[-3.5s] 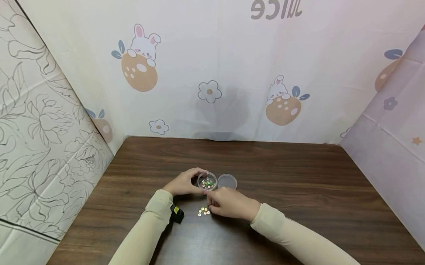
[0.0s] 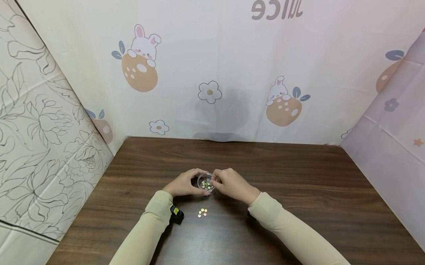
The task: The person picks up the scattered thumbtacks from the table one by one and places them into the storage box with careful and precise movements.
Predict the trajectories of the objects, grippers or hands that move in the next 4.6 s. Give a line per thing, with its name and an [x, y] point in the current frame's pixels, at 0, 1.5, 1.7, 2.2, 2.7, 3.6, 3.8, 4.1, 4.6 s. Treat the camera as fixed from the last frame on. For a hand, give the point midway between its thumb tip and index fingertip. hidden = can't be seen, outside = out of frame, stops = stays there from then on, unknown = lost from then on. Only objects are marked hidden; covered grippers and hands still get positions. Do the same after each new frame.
gold thumbtack: [205, 214] [205, 214] [205, 214] [205, 214] [205, 214] [206, 214] [206, 214] [205, 214] [207, 205]
right hand: [218, 184] [215, 209] [214, 214] [213, 217] [214, 217] [215, 219] [214, 219] [213, 217] [214, 206]

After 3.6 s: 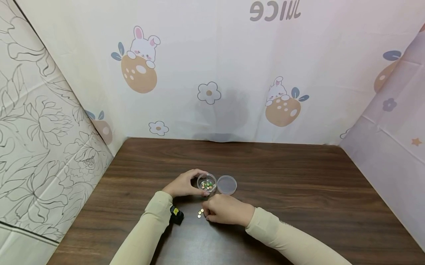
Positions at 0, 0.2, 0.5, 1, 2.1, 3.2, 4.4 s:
gold thumbtack: [205, 214] [205, 214] [205, 214] [206, 205] [211, 182] hidden hidden
right hand: [215, 219] [214, 219] [213, 217] [213, 207] [218, 184] [218, 186] [213, 211]

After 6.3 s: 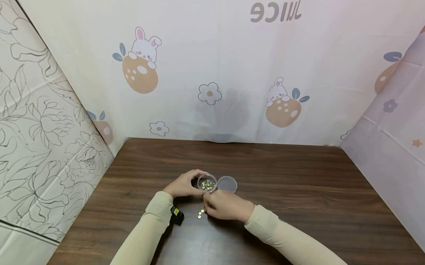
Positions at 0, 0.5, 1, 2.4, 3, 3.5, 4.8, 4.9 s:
gold thumbtack: [206, 211] [207, 205] [210, 190] [213, 182] hidden hidden hidden hidden
right hand: [214, 210] [214, 207] [217, 192] [219, 183] [217, 193] [212, 207] [210, 211] [210, 212]

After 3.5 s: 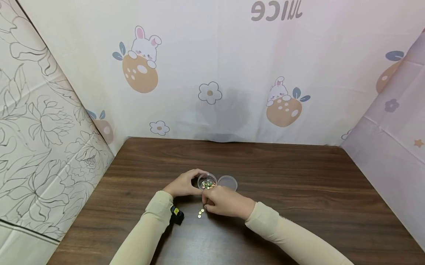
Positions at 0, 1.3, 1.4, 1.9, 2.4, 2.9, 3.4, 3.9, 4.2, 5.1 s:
gold thumbtack: [203, 211] [202, 210] [202, 210] [202, 210] [202, 210] [204, 210] [206, 203] [206, 193] [207, 186] [208, 179]
right hand: [212, 207] [210, 211] [210, 211] [210, 213] [210, 212] [211, 212] [212, 205] [213, 196] [215, 189] [214, 181]

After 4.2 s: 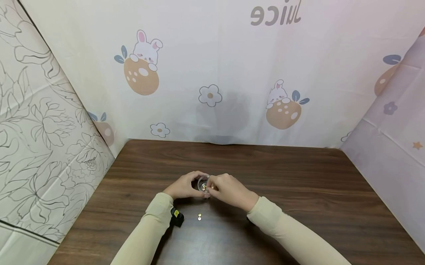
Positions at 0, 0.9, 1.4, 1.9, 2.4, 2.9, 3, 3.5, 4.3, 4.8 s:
right hand: [215, 191] [214, 183] [214, 183] [213, 192] [210, 208] [205, 215] [205, 216] [206, 217] [208, 216] [208, 213]

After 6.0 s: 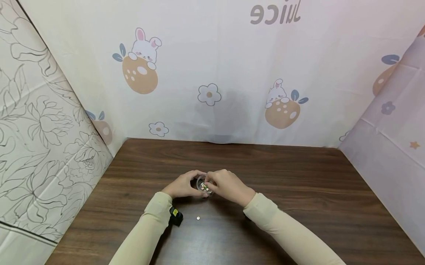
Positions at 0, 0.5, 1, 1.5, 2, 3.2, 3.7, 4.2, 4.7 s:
right hand: [212, 186] [212, 183] [212, 182] [210, 190] [210, 199] [206, 220] stops

